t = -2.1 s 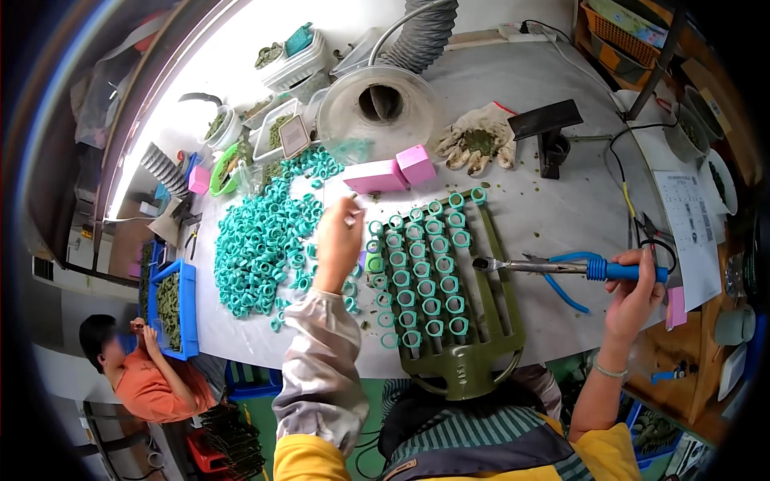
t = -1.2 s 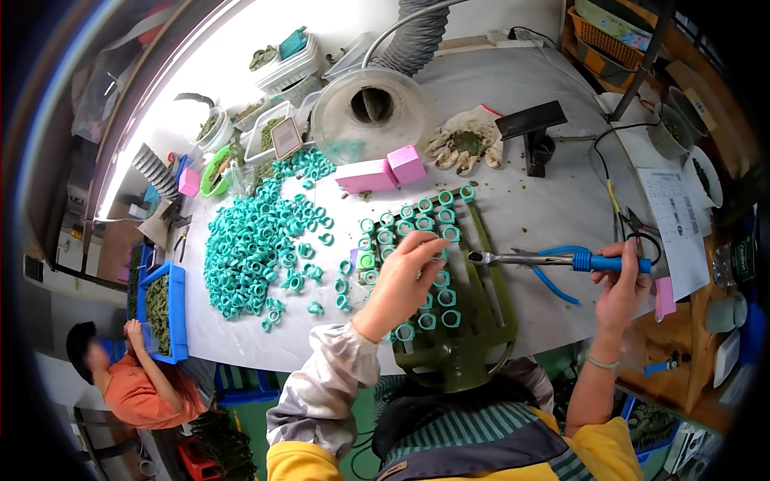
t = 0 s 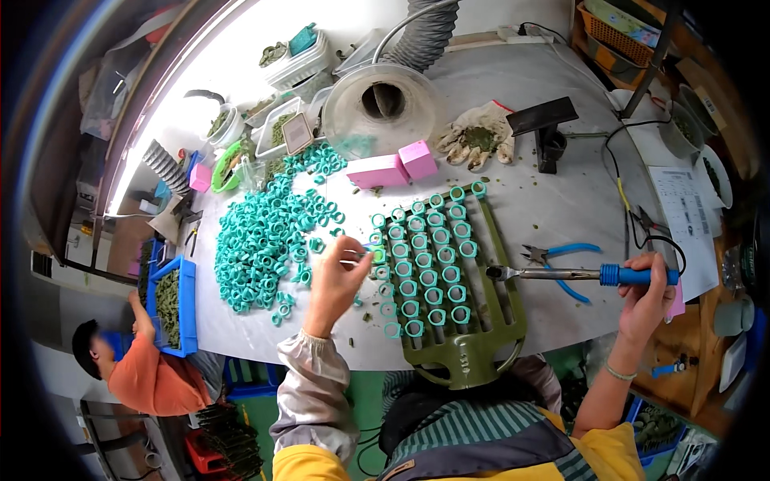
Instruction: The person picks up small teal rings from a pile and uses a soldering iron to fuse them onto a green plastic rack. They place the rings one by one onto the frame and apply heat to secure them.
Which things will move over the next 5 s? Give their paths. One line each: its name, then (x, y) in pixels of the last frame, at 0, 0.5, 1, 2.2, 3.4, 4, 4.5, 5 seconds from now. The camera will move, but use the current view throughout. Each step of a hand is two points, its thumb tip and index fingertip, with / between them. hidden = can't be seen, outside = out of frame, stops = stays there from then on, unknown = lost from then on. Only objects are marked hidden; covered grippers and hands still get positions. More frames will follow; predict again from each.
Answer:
blue-handled soldering iron: (585, 274) (576, 274) (586, 281) (575, 287) (593, 300) (587, 300) (607, 302) (605, 275)
small teal ring: (367, 254) (478, 270) stops
small teal ring: hidden hidden hidden hidden (346, 288) (490, 312) (484, 310) (484, 310)
left hand: (371, 259)/(361, 250) (476, 280)/(483, 261) (450, 259)/(450, 242) (477, 300)/(489, 279) (346, 302)/(345, 284) (483, 321)/(494, 300) (391, 273)/(391, 263) (342, 275)/(345, 261)
right hand: (659, 256)/(637, 269) (640, 256)/(618, 269) (658, 259)/(637, 273) (640, 265)/(619, 277) (666, 271)/(645, 286) (651, 274)/(631, 285) (679, 275)/(659, 290) (681, 259)/(661, 269)

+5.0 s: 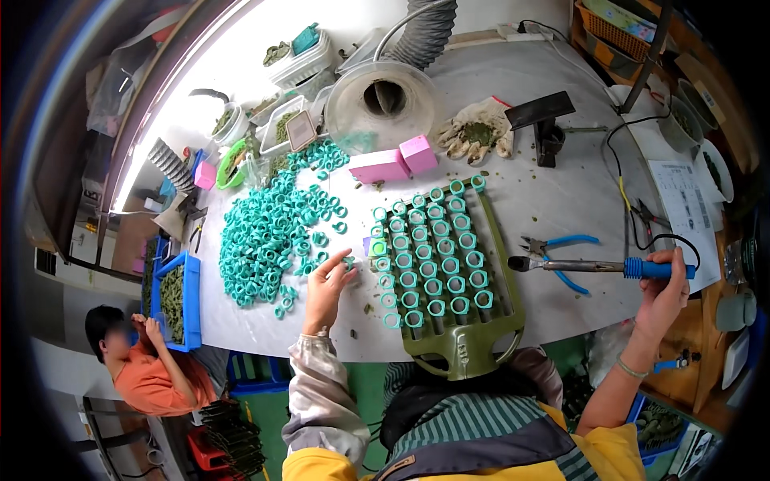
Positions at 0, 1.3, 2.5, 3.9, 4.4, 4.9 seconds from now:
blue-handled soldering iron: (605, 267) (580, 237) (583, 239) (581, 252) (596, 263) (602, 267)
small teal ring: (349, 261) (477, 200) stops
small teal ring: hidden (341, 214) (485, 219) stops
left hand: (347, 267)/(350, 253) (341, 221)/(341, 207) (483, 230)/(489, 214) (490, 247)/(495, 230) (318, 255)/(313, 242) (406, 257)/(404, 239)
right hand: (680, 251)/(661, 261) (651, 226)/(630, 234) (649, 230)/(627, 239) (645, 241)/(624, 249) (666, 249)/(648, 259) (672, 256)/(652, 265)

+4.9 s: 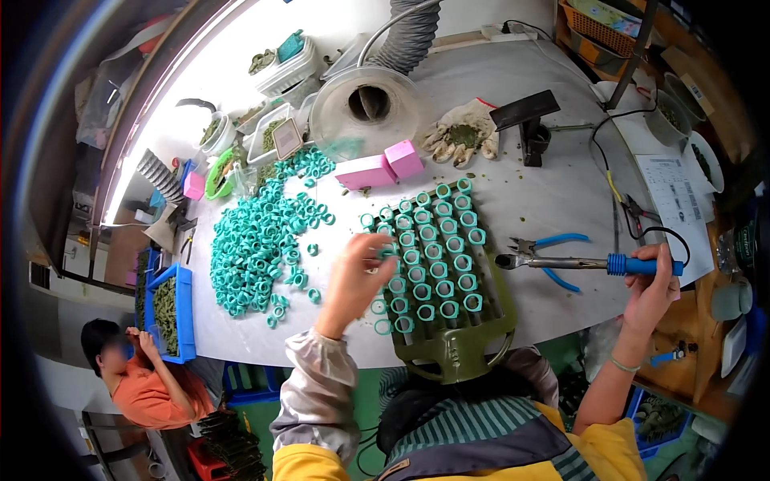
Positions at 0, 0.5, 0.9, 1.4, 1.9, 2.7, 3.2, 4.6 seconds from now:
blue-handled soldering iron: (592, 263) (575, 261) (598, 271) (594, 276) (601, 278) (598, 282) (603, 288) (617, 274)
small teal ring: (387, 251) (488, 256) stops
small teal ring: hidden hidden hidden (314, 272) (368, 265) (494, 277) (488, 275) (488, 275)
small teal ring: hidden hidden hidden hidden hidden (330, 291) (327, 287) (488, 295)
left hand: (393, 262)/(390, 244) (487, 266)/(493, 247) (442, 245)/(440, 230) (320, 276)/(311, 278) (370, 277)/(370, 256) (490, 289)/(499, 268) (331, 291)/(330, 277) (366, 346)/(358, 324)
right hand: (664, 248)/(644, 259) (640, 245)/(619, 255) (668, 255)/(650, 265) (667, 256)/(649, 267) (676, 259)/(655, 270) (668, 257)/(648, 271) (680, 262)/(658, 277) (690, 262)/(670, 271)

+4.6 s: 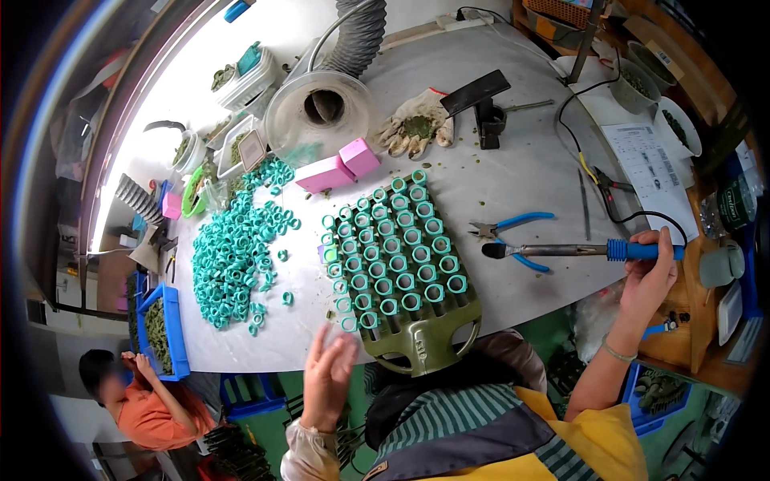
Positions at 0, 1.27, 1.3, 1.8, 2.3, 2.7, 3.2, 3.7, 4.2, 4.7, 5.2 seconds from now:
blue-handled soldering iron: (587, 250) (593, 195) (592, 195) (587, 195) (550, 198) (452, 218) (383, 218) (394, 225) (404, 230) (410, 223) (402, 210)
small teal ring: (288, 298) (288, 298) (288, 298) (288, 298) (289, 300) (298, 271) (310, 221) stops
small teal ring: hidden hidden hidden hidden hidden hidden hidden hidden hidden (281, 212) (337, 209)
left hand: (339, 345)/(331, 324) (482, 324)/(459, 291) (484, 321)/(462, 289) (451, 293)/(441, 271) (293, 306)/(292, 292) (305, 278)/(304, 263) (321, 225)/(318, 210) (321, 221)/(316, 204) (273, 219)/(270, 220) (285, 218)/(280, 203) (339, 215)/(337, 200)
right hand: (667, 231)/(646, 241) (658, 226)/(647, 218) (657, 226)/(646, 218) (655, 222)/(643, 212) (628, 206)/(612, 202) (528, 201)/(510, 206) (431, 199)/(422, 209) (449, 195)/(437, 211) (466, 197)/(451, 214) (471, 195)/(456, 210) (454, 190)/(442, 200)

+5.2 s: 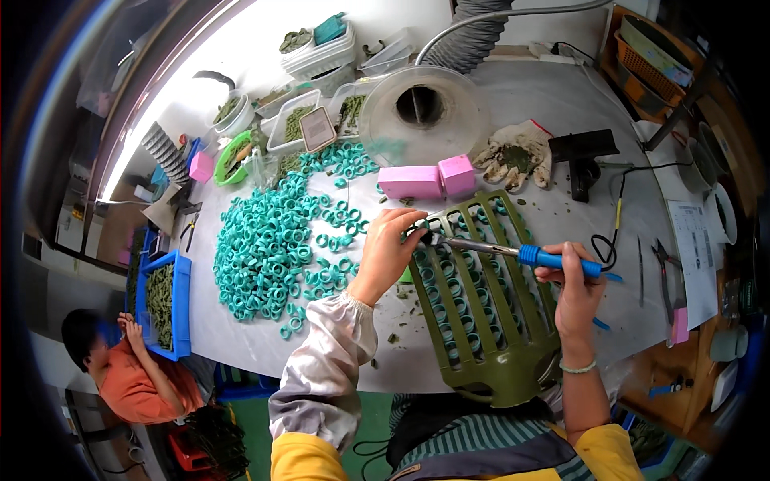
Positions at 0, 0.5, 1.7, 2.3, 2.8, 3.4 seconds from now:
blue-handled soldering iron: (510, 251) (523, 265) (535, 250) (542, 266) (559, 248) (565, 253)
small teal ring: hidden hidden hidden (336, 234) (453, 213) (465, 207)
left hand: (422, 233)/(424, 215) (357, 216)/(354, 215) (442, 225)/(445, 209) (334, 233)/(339, 224) (452, 223)/(457, 205) (457, 210)/(460, 192)
right hand: (570, 247)/(551, 252) (589, 257)/(568, 264) (593, 251)/(577, 254) (609, 258)/(588, 266) (617, 252)/(598, 254) (625, 252)/(604, 256)

